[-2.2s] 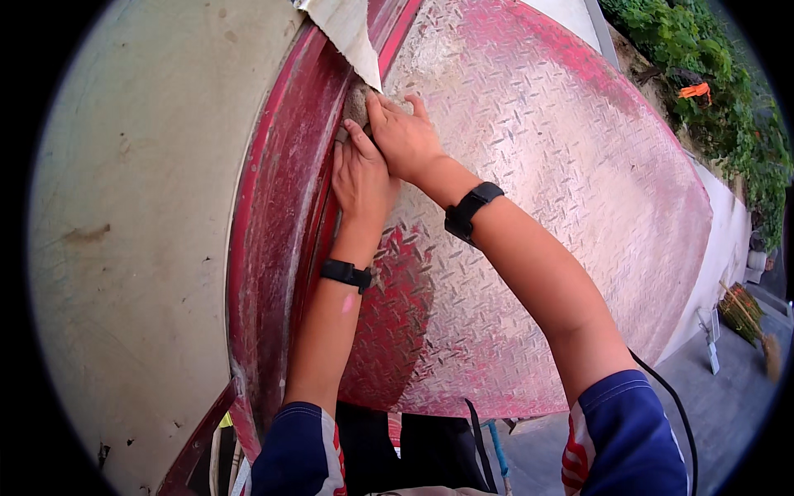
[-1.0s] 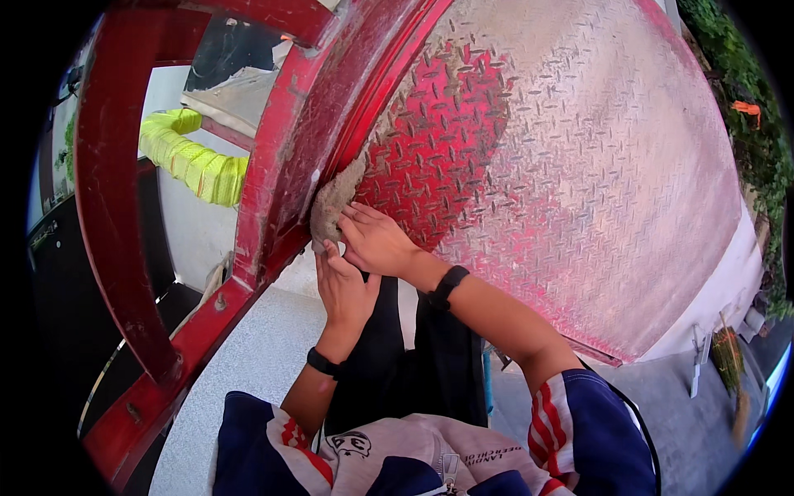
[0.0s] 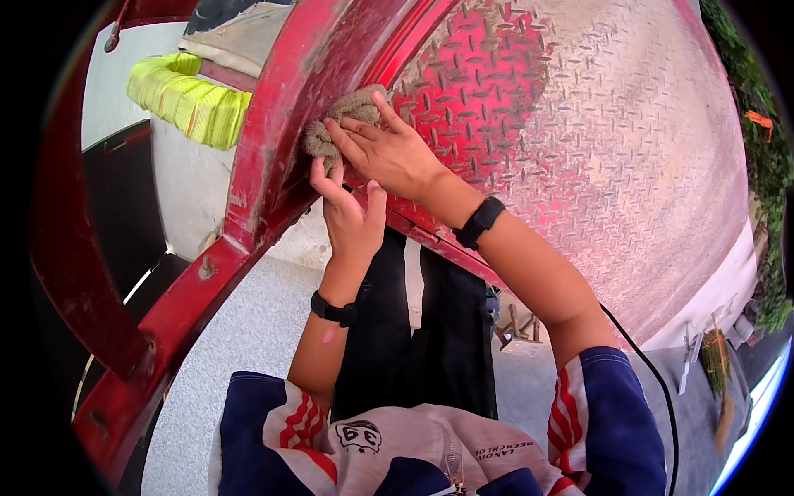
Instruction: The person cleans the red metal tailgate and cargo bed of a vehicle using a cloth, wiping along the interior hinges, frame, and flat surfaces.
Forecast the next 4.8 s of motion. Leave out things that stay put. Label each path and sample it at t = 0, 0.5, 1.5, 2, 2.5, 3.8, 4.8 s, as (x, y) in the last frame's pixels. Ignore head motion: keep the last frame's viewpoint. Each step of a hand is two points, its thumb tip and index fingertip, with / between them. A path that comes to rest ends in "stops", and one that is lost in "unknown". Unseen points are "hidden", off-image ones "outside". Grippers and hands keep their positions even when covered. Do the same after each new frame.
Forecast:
gray-brown cleaning cloth: (339, 122) (405, 31) (408, 15) outside outside hidden hidden
left hand: (372, 183)/(322, 154) (413, 94)/(378, 47) (432, 77)/(411, 38) (469, 32)/outside outside unknown
right hand: (358, 156)/(329, 124) (407, 65)/(390, 24) (413, 48)/(406, 11) outside outside unknown

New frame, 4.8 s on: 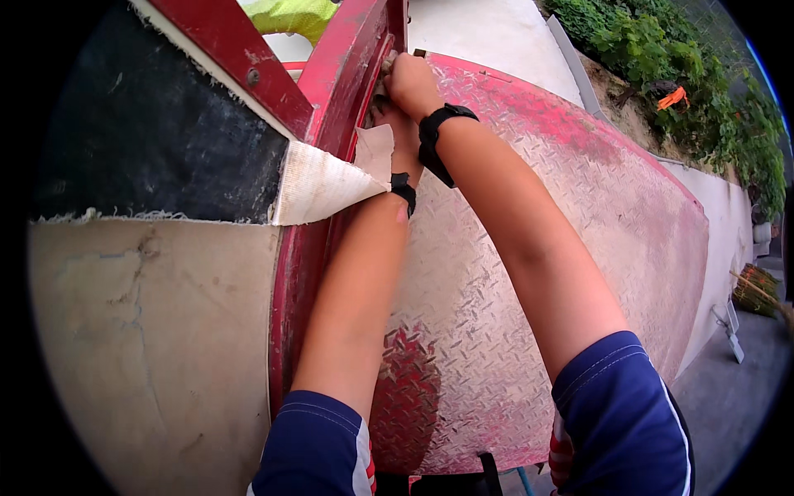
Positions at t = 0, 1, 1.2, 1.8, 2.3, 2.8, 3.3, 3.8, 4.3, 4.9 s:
gray-brown cleaning cloth: (386, 74) (348, 290) (336, 321) (370, 464) outside outside (301, 492) (301, 477) (294, 437) (303, 402)
left hand: (413, 117)/(400, 102) (402, 323)/(365, 303) (398, 379)/(362, 364) (404, 484)/(379, 475) outside outside outside outside (338, 470)/(294, 471) (329, 432)/(289, 424)
right hand: (389, 76)/(398, 75) (350, 295)/(340, 285) (351, 356)/(331, 343) (393, 469)/(387, 457) outside outside outside (322, 488)/(317, 491) (320, 451)/(311, 448) (330, 417)/(323, 403)

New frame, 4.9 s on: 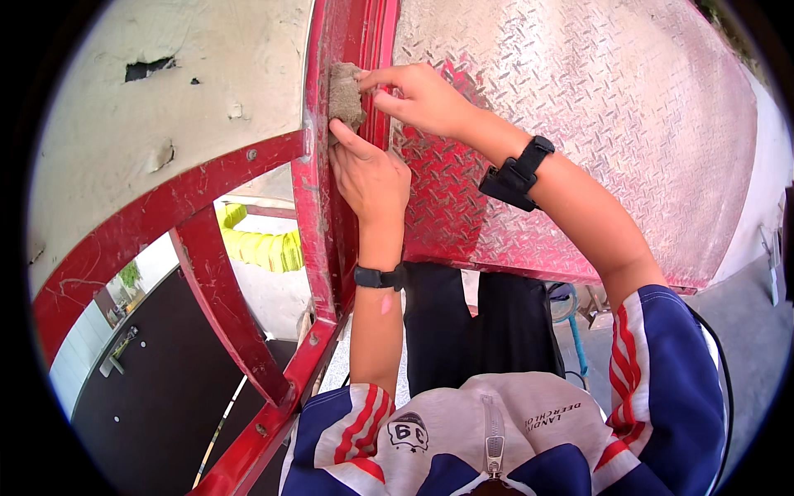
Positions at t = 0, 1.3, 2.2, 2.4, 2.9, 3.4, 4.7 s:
gray-brown cleaning cloth: (345, 98) outside outside hidden hidden hidden outside
left hand: (373, 152)/(326, 122) (389, 6)/outside outside outside outside unknown
right hand: (372, 111)/(366, 103) outside outside outside unknown

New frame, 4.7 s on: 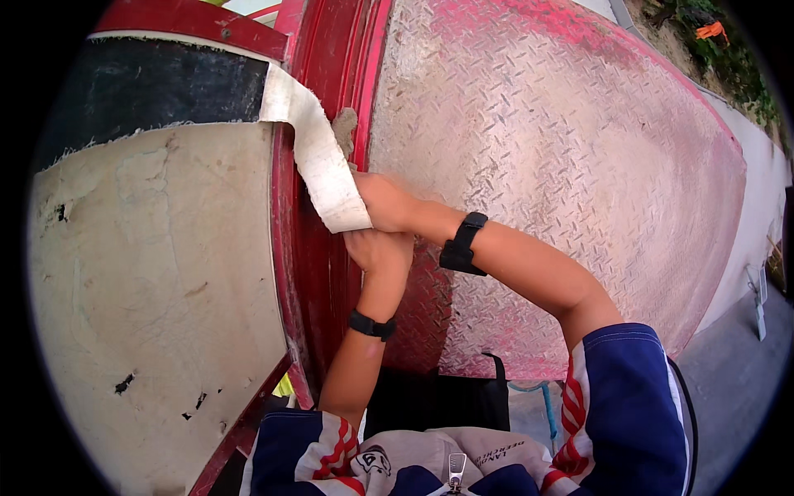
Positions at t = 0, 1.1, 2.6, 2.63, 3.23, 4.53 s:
gray-brown cleaning cloth: (345, 134) (335, 376) (332, 312) (332, 312) (327, 201) (458, 346)
left hand: (398, 215)/(378, 199) (389, 407)/(365, 391) (380, 344)/(346, 332) (379, 340)/(346, 329) (382, 242)/(346, 225) (451, 383)/(462, 366)
right hand: (344, 210)/(337, 180) (341, 406)/(337, 380) (325, 317)/(320, 311) (324, 313)/(319, 308) (320, 201)/(318, 201) (465, 357)/(467, 338)

